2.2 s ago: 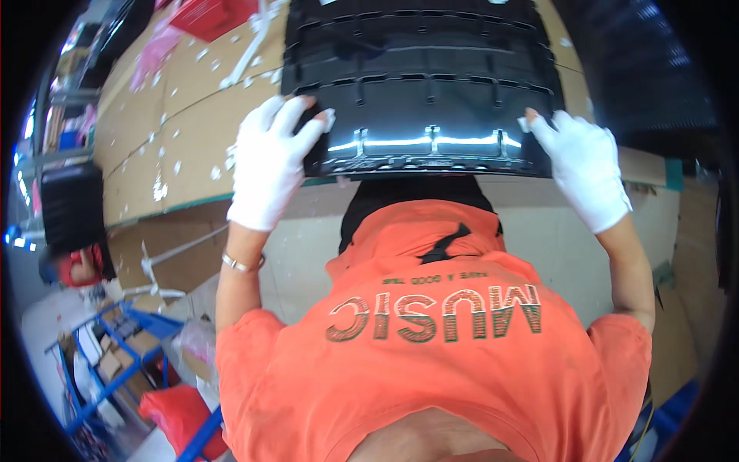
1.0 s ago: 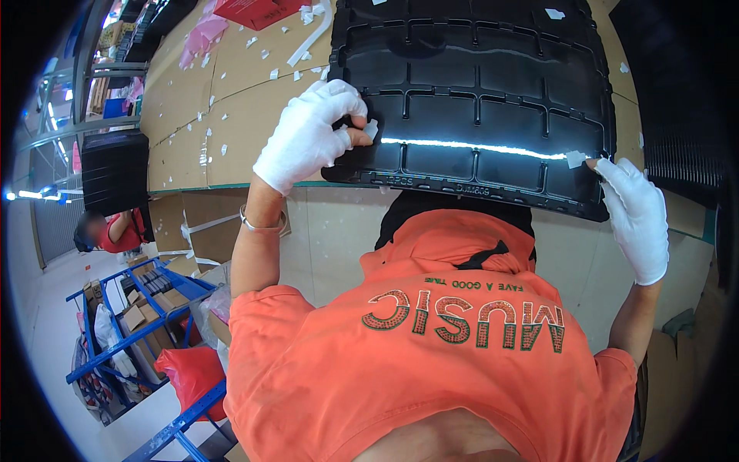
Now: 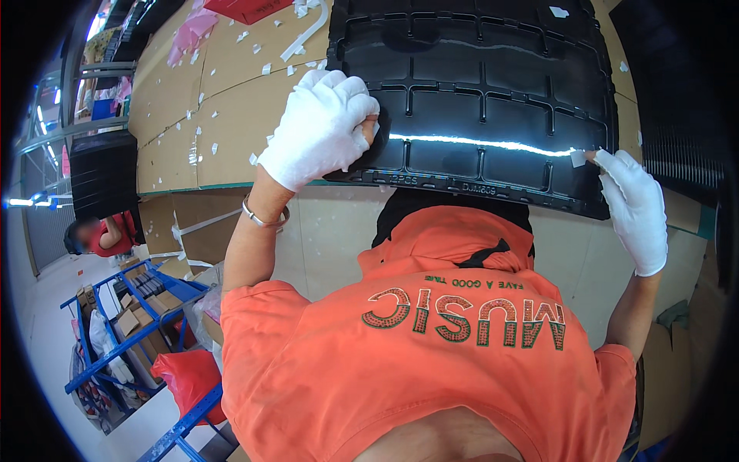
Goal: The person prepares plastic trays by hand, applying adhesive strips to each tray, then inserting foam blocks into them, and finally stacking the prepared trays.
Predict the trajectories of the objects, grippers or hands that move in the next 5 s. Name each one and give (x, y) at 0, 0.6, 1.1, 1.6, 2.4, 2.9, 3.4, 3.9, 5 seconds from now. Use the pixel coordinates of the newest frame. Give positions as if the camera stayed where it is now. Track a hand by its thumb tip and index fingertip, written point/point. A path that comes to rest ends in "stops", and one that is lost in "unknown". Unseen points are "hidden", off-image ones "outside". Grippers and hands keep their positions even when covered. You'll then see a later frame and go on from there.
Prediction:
small white adhesive backing paper: (375, 128) (363, 134) (358, 143) (370, 129) (371, 130) (370, 132) (371, 132) (371, 133) (370, 126)
left hand: (366, 118)/(366, 115) (340, 144)/(347, 137) (336, 147)/(335, 137) (356, 138)/(352, 125) (349, 156)/(360, 146) (363, 132)/(354, 123) (352, 140)/(355, 130) (363, 124)/(357, 110) (365, 132)/(341, 113)
right hand: (607, 174)/(596, 155) (612, 174)/(601, 156) (611, 174)/(602, 157) (616, 177)/(607, 160) (624, 168)/(613, 151) (632, 158)/(626, 138) (630, 159)/(626, 140) (631, 159)/(628, 139) (625, 158)/(621, 141)

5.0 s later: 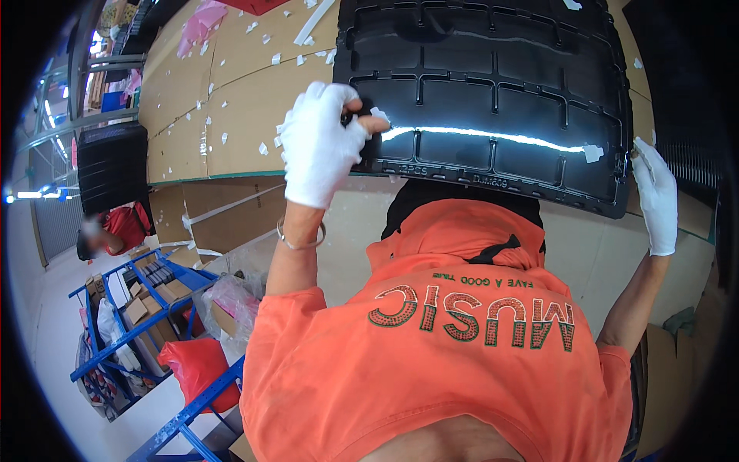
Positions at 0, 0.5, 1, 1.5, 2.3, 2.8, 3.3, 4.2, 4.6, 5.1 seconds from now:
black plastic tray: (490, 60) (487, 57) (487, 61) (485, 60) (487, 57) (488, 52) (481, 58) (476, 46) stops
small white adhesive backing paper: (380, 117) (379, 114) (379, 119) (377, 118) (379, 113) (385, 114) (369, 141) (382, 112) (385, 112) (378, 116)
left hand: (375, 122)/(350, 104) (367, 114)/(363, 96) (366, 123)/(364, 114) (367, 122)/(353, 115) (361, 113)/(355, 102) (377, 112)/(371, 104) (356, 146)/(354, 137) (368, 114)/(364, 111) (370, 115)/(366, 115) (366, 119)/(357, 110)
right hand: (639, 157)/(635, 139) (643, 160)/(640, 142) (640, 161)/(638, 143) (639, 161)/(637, 143) (662, 166)/(661, 147) (641, 142)/(633, 118) (637, 142)/(628, 120) (424, 121)/(408, 115) (415, 101)/(394, 92) (420, 112)/(402, 108)

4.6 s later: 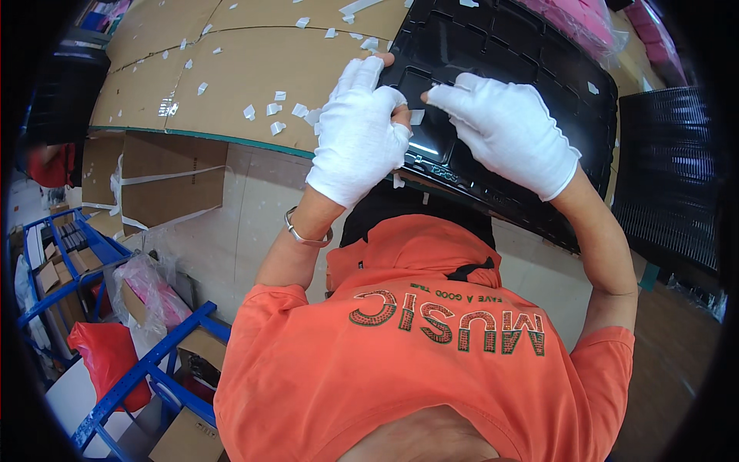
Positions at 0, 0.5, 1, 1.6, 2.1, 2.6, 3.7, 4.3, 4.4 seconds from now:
black plastic tray: (508, 90) (507, 91) (507, 90) (504, 82) (499, 93) (493, 97) (495, 98) (484, 102) (484, 102)
small white adhesive backing paper: (416, 117) (413, 117) (407, 117) (413, 116) (410, 115) (405, 116) (377, 65) hidden hidden
left hand: (399, 113)/(394, 113) (392, 116)/(388, 104) (384, 116)/(372, 96) (382, 117)/(374, 97) (375, 116)/(388, 112) (378, 98)/(389, 90) (363, 59)/(366, 54) (570, 191)/(578, 185) (566, 195)/(576, 188)
right hand: (458, 118)/(440, 102) (456, 129)/(438, 119) (444, 136)/(426, 120) (462, 136)/(439, 119) (533, 168)/(514, 148) (541, 173)/(527, 155) (573, 196)/(564, 172) (602, 234)/(604, 215) (599, 235)/(601, 217)

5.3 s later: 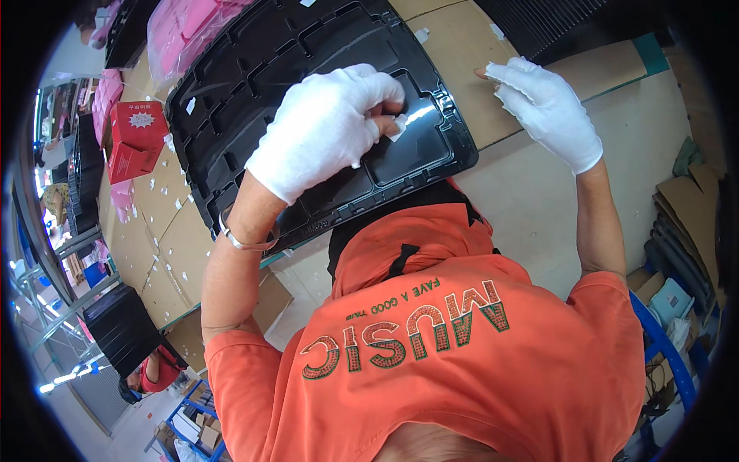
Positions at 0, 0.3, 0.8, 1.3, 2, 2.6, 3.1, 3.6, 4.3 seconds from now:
small white adhesive backing paper: (397, 126) (395, 133) (357, 146) hidden hidden hidden hidden hidden hidden
left hand: (386, 127)/(389, 110) (380, 123)/(391, 113) (335, 143)/(344, 133) (298, 2)/outside (316, 6)/outside (310, 2)/outside (291, 5)/outside (257, 30)/outside (196, 98)/(198, 90)
right hand: (505, 90)/(488, 74) (503, 94)/(488, 76) (510, 94)/(498, 74) (490, 71)/(478, 60) (489, 72)/(476, 62) (490, 74)/(477, 63) (489, 72)/(476, 61) (488, 64)/(476, 55) (489, 62)/(477, 50)

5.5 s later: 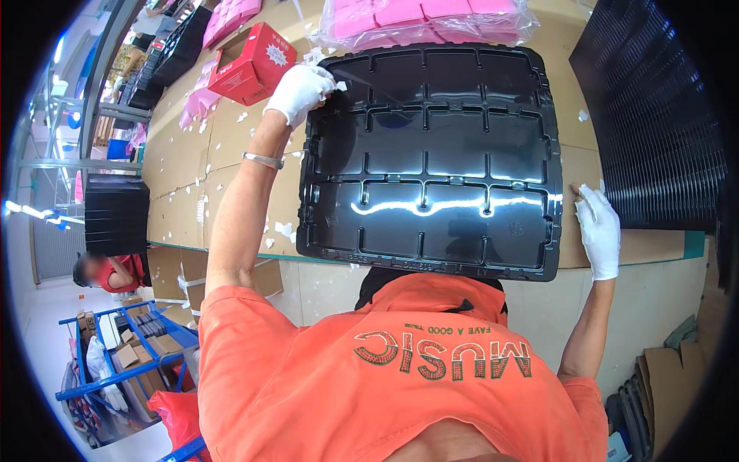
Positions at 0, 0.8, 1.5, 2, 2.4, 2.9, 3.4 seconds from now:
long white adhesive strip: (297, 9) (297, 9) outside (213, 53) outside stops
pink foam sheet: (421, 6) (421, 6) (421, 6) (421, 6) outside outside outside
left hand: (334, 85)/(339, 86) (236, 47)/(236, 34) outside (184, 35)/(170, 23) (376, 22)/(380, 9) (376, 15)/outside (341, 8)/outside
right hand: (583, 202)/(579, 188) (596, 208)/(596, 194) outside outside (484, 11)/outside outside outside

